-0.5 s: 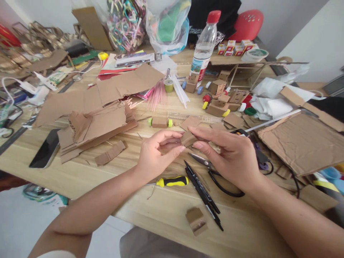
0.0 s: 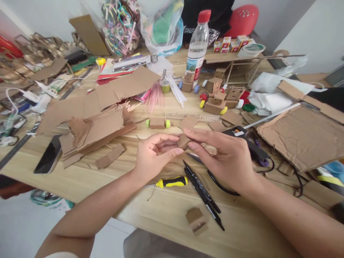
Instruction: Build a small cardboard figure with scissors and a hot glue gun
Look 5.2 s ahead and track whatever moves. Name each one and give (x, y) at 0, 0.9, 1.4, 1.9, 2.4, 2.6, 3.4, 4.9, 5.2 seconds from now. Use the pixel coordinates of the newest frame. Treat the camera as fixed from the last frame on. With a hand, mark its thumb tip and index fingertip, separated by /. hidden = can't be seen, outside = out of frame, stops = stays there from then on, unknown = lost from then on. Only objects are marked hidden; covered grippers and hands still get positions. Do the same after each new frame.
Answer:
small folded cardboard piece: (183, 141) (176, 144) (176, 146) (180, 143) (182, 142) (183, 142) (183, 140) (179, 137) (182, 138)
black hot glue gun: (248, 143) (248, 143) (248, 143) (248, 143) (248, 143) (248, 143) (248, 143) (254, 126) (307, 114)
left hand: (187, 151)/(178, 141) (183, 141)/(170, 143) (182, 142)/(169, 146) (183, 144)/(178, 140) (186, 152)/(176, 138) (186, 150)/(172, 138) (184, 149)/(179, 137) (181, 143)/(173, 130) (183, 146)/(177, 131)
right hand: (191, 141)/(176, 135) (174, 154)/(175, 144) (171, 154)/(179, 149) (175, 149)/(174, 142) (184, 143)/(177, 139) (187, 144)/(181, 139) (188, 144)/(182, 140) (246, 138)/(249, 136) (248, 131)/(249, 135)

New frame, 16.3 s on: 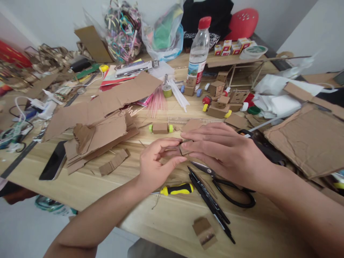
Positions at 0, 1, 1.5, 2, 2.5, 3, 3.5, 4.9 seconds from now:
small folded cardboard piece: (185, 148) (184, 147) (184, 145) (184, 144) (185, 145) (186, 145) (187, 147) (180, 143)
left hand: (188, 158)/(178, 145) (186, 155)/(177, 142) (186, 152)/(177, 141) (185, 149)/(176, 139) (185, 150)/(178, 141) (187, 152)/(179, 142) (191, 154)/(181, 144) (179, 142)/(174, 139)
right hand: (189, 150)/(178, 155) (190, 148)/(179, 151) (190, 142)/(173, 141) (191, 142)/(179, 143) (190, 142)/(178, 143) (191, 144)/(184, 147) (191, 147)/(186, 149) (189, 146)/(176, 141)

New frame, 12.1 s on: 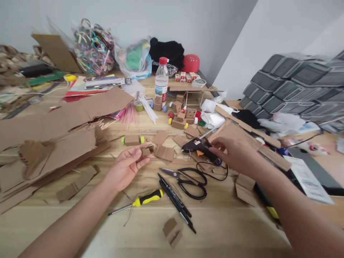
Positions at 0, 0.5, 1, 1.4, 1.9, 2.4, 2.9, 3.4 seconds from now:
black hot glue gun: (201, 147) (208, 136) (190, 165) (180, 179) (179, 179) (180, 178) (181, 179) (183, 178)
left hand: (147, 151)/(143, 149) (150, 153)/(146, 148) (147, 151)/(143, 144) (151, 156)/(145, 146) (153, 157)/(146, 147) stops
right hand: (209, 146)/(211, 150) (204, 144)/(205, 140) (173, 173)/(174, 175) (164, 183)/(163, 179) (163, 183)/(164, 183) (162, 182)/(166, 184) (164, 182)/(167, 184) (166, 180)/(168, 181)

